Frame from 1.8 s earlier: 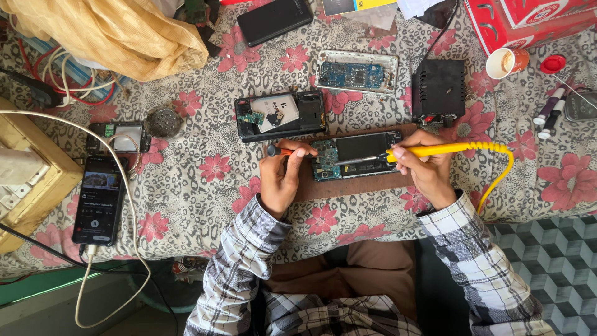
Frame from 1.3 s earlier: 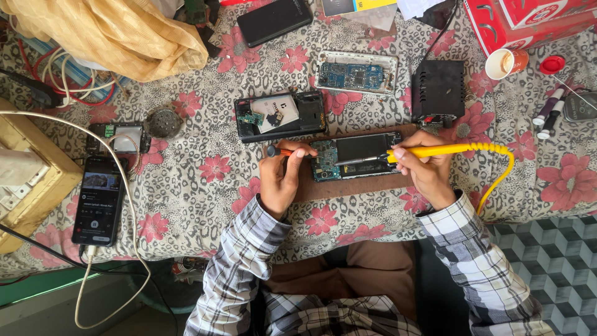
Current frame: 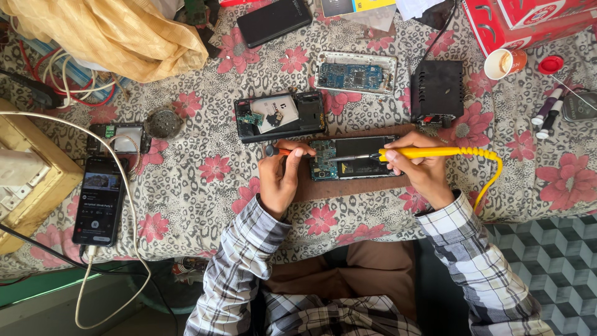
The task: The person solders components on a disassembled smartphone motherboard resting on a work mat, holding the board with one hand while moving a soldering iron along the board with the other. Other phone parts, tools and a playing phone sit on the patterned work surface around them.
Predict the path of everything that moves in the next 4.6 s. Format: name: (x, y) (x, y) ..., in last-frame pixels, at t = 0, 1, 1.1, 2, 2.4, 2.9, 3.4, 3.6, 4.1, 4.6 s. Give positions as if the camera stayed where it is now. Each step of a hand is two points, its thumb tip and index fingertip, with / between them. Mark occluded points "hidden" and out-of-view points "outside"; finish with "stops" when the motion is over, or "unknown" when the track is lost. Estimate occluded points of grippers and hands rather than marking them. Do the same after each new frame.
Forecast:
yellow soldering iron: (409, 153) (423, 147) (427, 145) (430, 143) (430, 142) (442, 132) (444, 133) (444, 134) (436, 142) (429, 153)
orange precision screwdriver: (287, 152) (238, 144) (244, 132) (247, 107) (248, 104) (311, 129) (347, 145) (338, 145) (324, 150) (318, 129)
small green circuit board: (249, 119) (249, 119) (249, 119) (249, 116) (250, 116) (321, 136) (354, 164) (344, 164) stops
left hand: (298, 149)/(306, 151) (246, 137)/(260, 142) (252, 129)/(260, 132) (256, 121)/(249, 103) (259, 119)/(249, 103) (324, 144)/(318, 128) (348, 159)/(346, 140) (346, 180)/(342, 142) (332, 182)/(327, 139) (324, 134)/(326, 132)
right hand: (391, 152)/(391, 150) (408, 142)/(408, 143) (413, 140)/(413, 141) (416, 137)/(415, 139) (415, 135)/(414, 136) (436, 122)/(438, 126) (439, 122)/(441, 128) (442, 124)/(443, 130) (431, 134)/(434, 139) (415, 147)/(420, 151)

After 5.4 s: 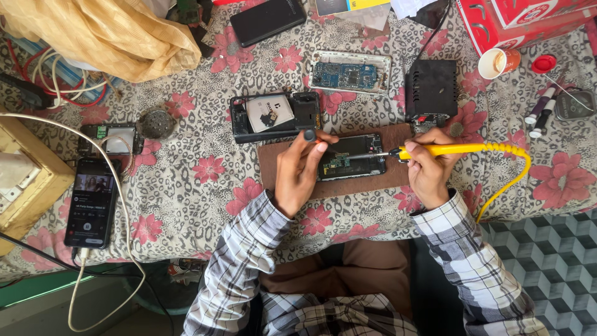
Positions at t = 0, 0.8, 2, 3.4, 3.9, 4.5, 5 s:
orange precision screwdriver: (314, 141) (313, 153) (313, 153) (311, 153) (308, 151) stops
left hand: (322, 145)/(328, 139) (320, 155)/(327, 150) (321, 156)/(327, 150) (321, 155)/(326, 150) (318, 152)/(324, 148) (318, 151)/(320, 150) (318, 152)/(319, 150)
right hand: (412, 144)/(417, 152) (417, 146)/(421, 152) (403, 153)/(408, 155) stops

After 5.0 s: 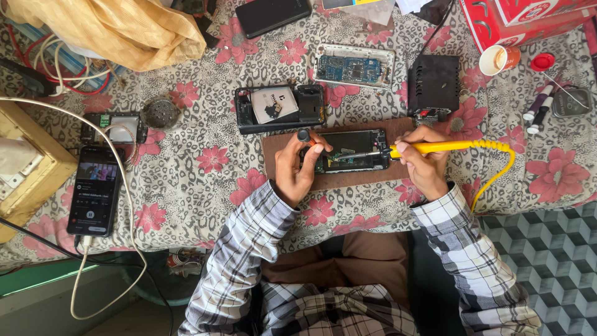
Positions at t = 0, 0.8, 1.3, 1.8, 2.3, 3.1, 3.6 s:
yellow soldering iron: (418, 148) (420, 152) (419, 166) stops
right hand: (401, 144)/(407, 148) (403, 147)/(409, 153) (395, 157)/(401, 159) (384, 159)/(395, 167) (385, 154)/(395, 166) (385, 158)/(396, 168) (391, 155)/(400, 164)

